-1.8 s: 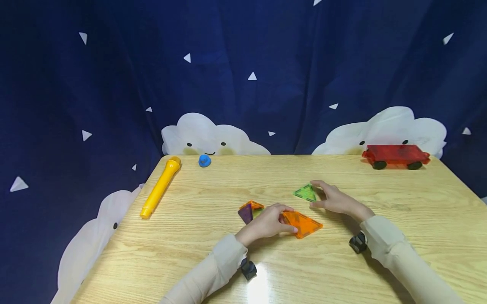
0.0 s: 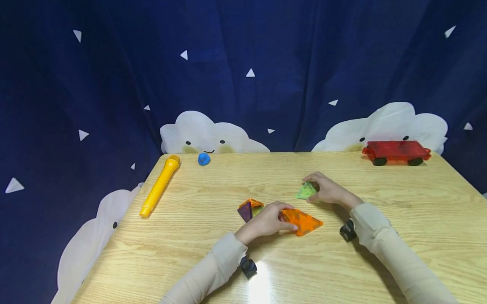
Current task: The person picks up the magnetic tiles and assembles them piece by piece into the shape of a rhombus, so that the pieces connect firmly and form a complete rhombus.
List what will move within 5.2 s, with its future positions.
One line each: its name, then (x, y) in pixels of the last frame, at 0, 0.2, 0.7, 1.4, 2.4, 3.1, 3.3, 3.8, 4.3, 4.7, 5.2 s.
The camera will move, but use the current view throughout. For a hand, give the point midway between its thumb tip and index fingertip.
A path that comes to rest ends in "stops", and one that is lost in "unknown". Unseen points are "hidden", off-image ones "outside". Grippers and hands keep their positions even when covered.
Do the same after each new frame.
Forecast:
green triangular magnetic tile: (307, 191) (307, 192) (311, 198) (314, 204) (312, 206) (311, 208) (310, 208) (310, 211) (309, 212) (310, 213) (314, 214)
left hand: (298, 217) (298, 217) (298, 216) (297, 214) (298, 208) (301, 207) (302, 207) (303, 208) (302, 209) (302, 210) (297, 204)
right hand: (306, 191) (308, 192) (313, 197) (320, 198) (315, 204) (312, 207) (312, 208) (310, 212) (307, 211) (306, 212) (310, 214)

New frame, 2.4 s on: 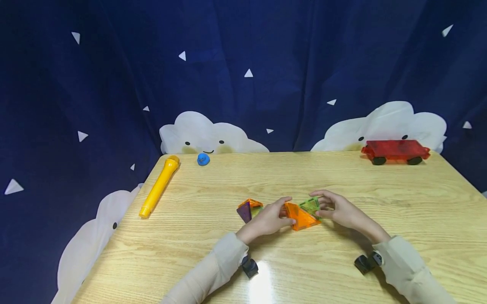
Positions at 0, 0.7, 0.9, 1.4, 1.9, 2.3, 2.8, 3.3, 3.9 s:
joined orange triangular magnetic tiles: (301, 217) (300, 215) (301, 216) (301, 215) (300, 215) (300, 215) (303, 215) (310, 213) (312, 212)
green triangular magnetic tile: (310, 206) (310, 207) (309, 207) (308, 211) (308, 212) (309, 212) (313, 214) (320, 213) (322, 212)
left hand: (296, 208) (300, 206) (301, 207) (301, 208) (301, 209) (300, 210) (296, 204) (264, 186) (253, 205)
right hand: (314, 203) (311, 207) (311, 208) (309, 211) (306, 210) (305, 212) (309, 214) (317, 211) (319, 213)

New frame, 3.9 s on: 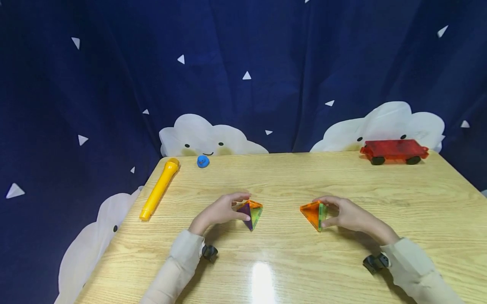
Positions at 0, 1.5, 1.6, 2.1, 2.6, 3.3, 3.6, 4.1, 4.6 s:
joined orange triangular magnetic tiles: (311, 213) (299, 210) (297, 209) (294, 208) (291, 207) (289, 206) (290, 203) stops
green triangular magnetic tile: (321, 213) (308, 213) (306, 213) (301, 213) (297, 213) (295, 213) (294, 211) (290, 211) (289, 211)
purple, orange and green magnetic tile pyramid: (250, 213) (270, 213) (271, 213) (274, 213) stops
left hand: (253, 206) (272, 208) (272, 208) (276, 208) (280, 207) stops
right hand: (318, 213) (308, 209) (306, 209) (302, 209) (300, 209) (298, 206) (296, 205) (293, 204) (291, 203)

